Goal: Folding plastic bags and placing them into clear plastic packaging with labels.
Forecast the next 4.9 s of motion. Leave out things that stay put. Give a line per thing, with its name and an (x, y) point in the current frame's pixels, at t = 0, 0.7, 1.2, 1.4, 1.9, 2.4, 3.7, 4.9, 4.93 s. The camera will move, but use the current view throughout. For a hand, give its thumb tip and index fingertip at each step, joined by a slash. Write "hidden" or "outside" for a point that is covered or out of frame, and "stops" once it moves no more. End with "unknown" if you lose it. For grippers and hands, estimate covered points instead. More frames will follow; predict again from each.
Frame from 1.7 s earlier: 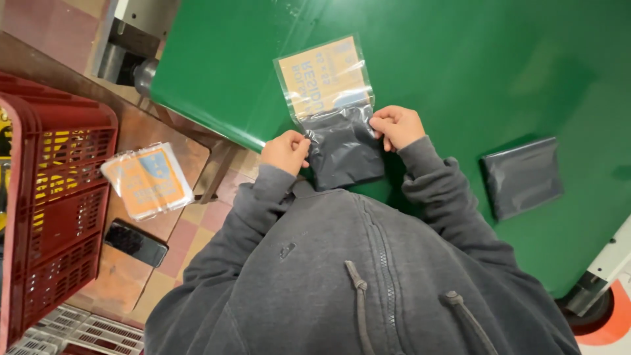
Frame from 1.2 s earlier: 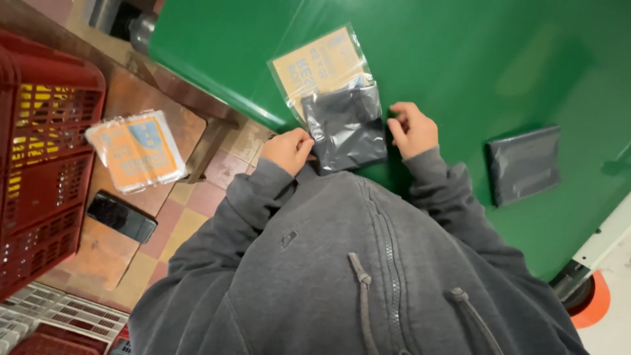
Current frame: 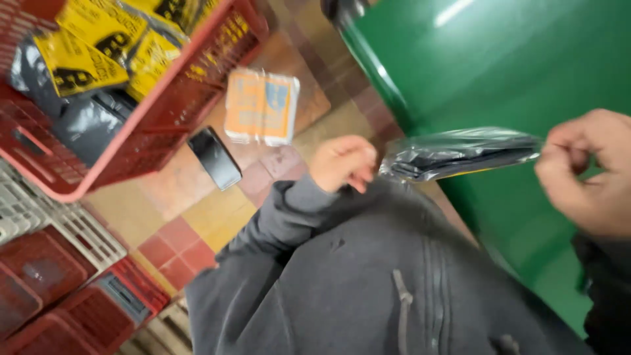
folded black plastic bag: (463, 161) (482, 90) stops
clear package with yellow label: (461, 154) (481, 89) stops
folded black plastic bag: hidden (611, 247) (597, 259) (604, 258) (565, 267) (531, 235) (535, 231) (486, 238) (486, 238)
clear package with yellow label: hidden (263, 96) (579, 154) (581, 181) (613, 184) (598, 176) (569, 186) (517, 225) (511, 231)
left hand: (367, 155)/(372, 156) (282, 102)/(278, 97) (528, 185)/(521, 180) (525, 224)/(536, 198) (556, 210)/(555, 203) (548, 212)/(563, 207) (487, 187)/(477, 185) (447, 223)/(441, 222) (443, 226)/(437, 225)
right hand: (551, 154)/(554, 155) outside/(628, 205) (592, 263)/outside (594, 264)/(616, 280) (562, 273)/(565, 274) (524, 237)/(539, 231) (556, 219)/(546, 220) (488, 252)/(481, 252) (488, 257)/(481, 257)

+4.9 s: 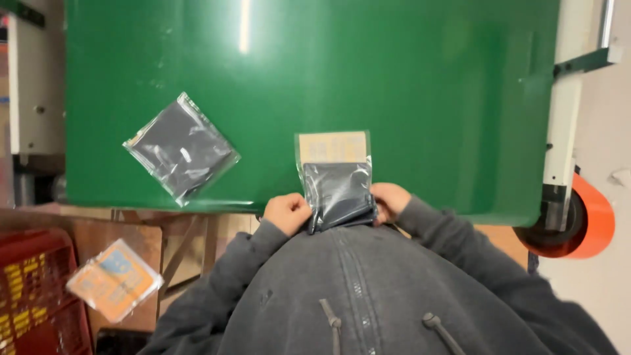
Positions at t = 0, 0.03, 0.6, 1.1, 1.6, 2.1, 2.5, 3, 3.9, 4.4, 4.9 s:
folded black plastic bag: (339, 195) (340, 195) (243, 130) (207, 99) (126, 122) hidden hidden hidden hidden hidden hidden
clear package with yellow label: (335, 173) (336, 180) (224, 125) (196, 97) (84, 137) outside outside hidden hidden hidden hidden
black plastic bag: hidden hidden hidden hidden hidden hidden hidden (432, 59) (370, 117) (345, 86) (342, 85)
left hand: (307, 211)/(304, 214) (306, 216)/(304, 218) (203, 178)/(206, 186) (233, 111)/(209, 82) (157, 173)/(119, 152) outside outside (263, 213)/(267, 175) (329, 233)/(330, 224) (280, 43)/(275, 50) (345, 105)/(355, 84)
right hand: (367, 193)/(365, 195) (370, 196)/(368, 199) (294, 98)/(295, 108) (267, 107)/(275, 100) (150, 148)/(135, 126) (98, 197)/(73, 181) (306, 194)/(305, 197) (386, 189)/(376, 196) (406, 223)/(424, 216) (402, 43)/(413, 41) (384, 47)/(395, 33)

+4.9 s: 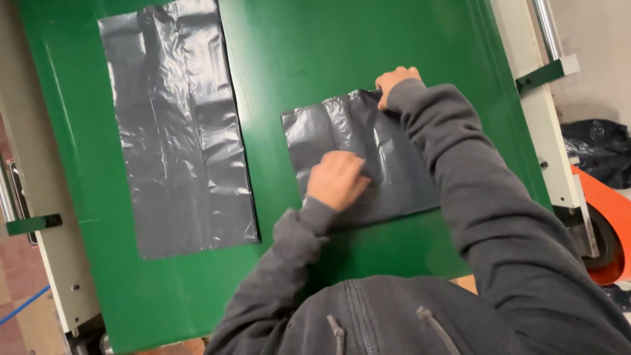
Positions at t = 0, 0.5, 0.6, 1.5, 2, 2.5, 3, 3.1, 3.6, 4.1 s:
black plastic bag: (357, 158) (362, 183) (363, 186) (377, 179) (386, 182) (388, 192) stops
black plastic bag: (179, 128) (179, 128) (179, 128) (179, 128) (179, 128) (188, 161) (190, 142) (194, 141) (221, 186) (245, 168)
left hand: (365, 177)/(363, 160) (288, 168)/(303, 166) (311, 181)/(304, 168) (343, 220)/(336, 188) (346, 193)/(351, 183) (265, 248)/(228, 212) (219, 211)/(215, 214) (220, 214)/(214, 217) (194, 267)/(191, 258) (179, 158)/(168, 149)
right hand: (379, 106)/(382, 91) (414, 190)/(402, 185) (408, 194)/(400, 193) (403, 165)/(427, 133) (404, 199)/(406, 204) (275, 255)/(260, 217) (244, 237)/(230, 201) (255, 209)/(239, 197) (294, 231)/(291, 222) (254, 119)/(256, 104)

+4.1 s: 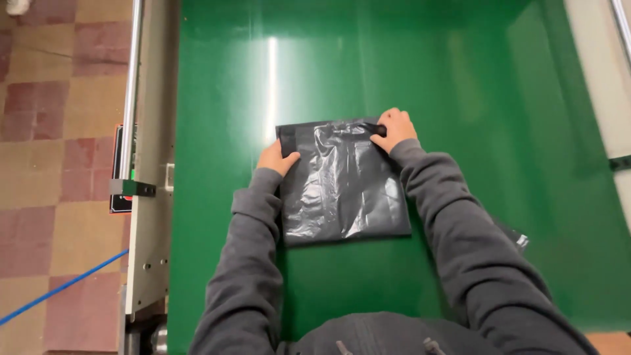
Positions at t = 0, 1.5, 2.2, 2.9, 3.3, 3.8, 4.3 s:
black plastic bag: (342, 181) (354, 218) (360, 230) (360, 258) (369, 222) (383, 251) (365, 276)
clear package with yellow label: hidden hidden hidden hidden outside (193, 349) (295, 242)
left hand: (300, 155)/(286, 143) (332, 266)/(327, 231) (342, 241)/(329, 241) (303, 334)/(302, 328) outside outside (311, 274)/(308, 272)
right hand: (373, 139)/(379, 126) (389, 215)/(409, 186) (377, 240)/(375, 238) (367, 248)/(361, 238) (359, 230)/(358, 222) (381, 254)/(384, 249) (372, 279)/(372, 274)

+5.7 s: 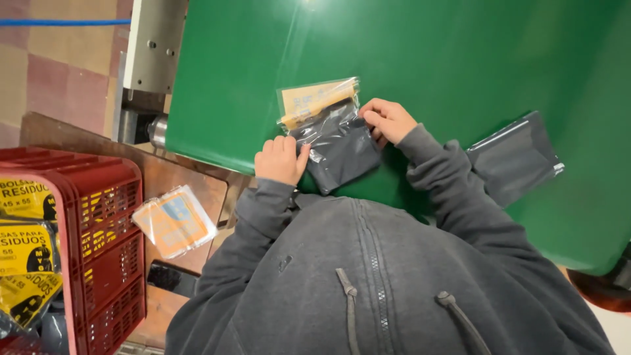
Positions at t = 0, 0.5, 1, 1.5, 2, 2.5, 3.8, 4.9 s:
black plastic bag: (515, 158) (515, 158) (515, 158) (515, 158) (504, 159) (495, 161) (487, 123) (452, 156)
black plastic bag: (340, 148) (338, 151) (337, 151) (318, 168) (261, 106) stops
clear package with yellow label: (320, 110) (322, 115) (322, 115) (315, 164) (261, 107) stops
clear package with yellow label: hidden hidden hidden hidden (151, 225) (152, 187) (364, 87) (378, 89)
left hand: (308, 143)/(290, 149) (301, 146)/(292, 156) (296, 147)/(292, 157) (281, 211)/(274, 211) (172, 214)/(163, 214) (147, 196)/(148, 197) (449, 103)/(443, 89) (398, 124)/(392, 123)
right hand: (369, 115)/(362, 115) (373, 125)/(369, 128) (375, 129)/(373, 134) (392, 163)/(388, 165) (339, 113)/(333, 121) (507, 169)/(503, 162) (484, 134)/(496, 138) (445, 160)/(451, 162)

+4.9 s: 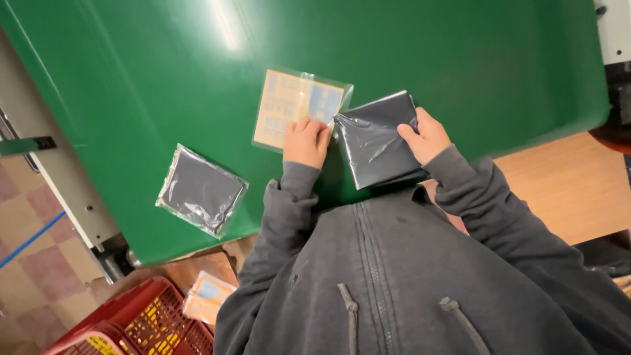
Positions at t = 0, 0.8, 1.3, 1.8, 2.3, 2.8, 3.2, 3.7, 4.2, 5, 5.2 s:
black plastic bag: (382, 140) (347, 157) (336, 168) (345, 175) (251, 203) (222, 152) (226, 143) (226, 141) (105, 230) hidden hidden
clear package with yellow label: (299, 110) (310, 104) (305, 122) (332, 159) (243, 204) (217, 154) (215, 147) (214, 147) (65, 276) outside hidden
left hand: (330, 132)/(324, 134) (341, 139)/(341, 140) (296, 172)/(292, 174) (316, 209)/(313, 211) (209, 248)/(217, 255) (229, 207)/(231, 213) (252, 181)/(230, 163) (261, 177)/(230, 157) (119, 296)/(65, 310) (124, 351)/(140, 343) (150, 271)/(187, 274)
right hand: (398, 132)/(406, 129) (350, 145)/(360, 131) (356, 127)/(355, 130) (379, 174)/(382, 183) (259, 167)/(267, 180) (269, 153)/(276, 155) (282, 147)/(285, 136) (269, 140)/(274, 142) (117, 274)/(119, 278) (214, 206)/(227, 213) (256, 169)/(278, 184)

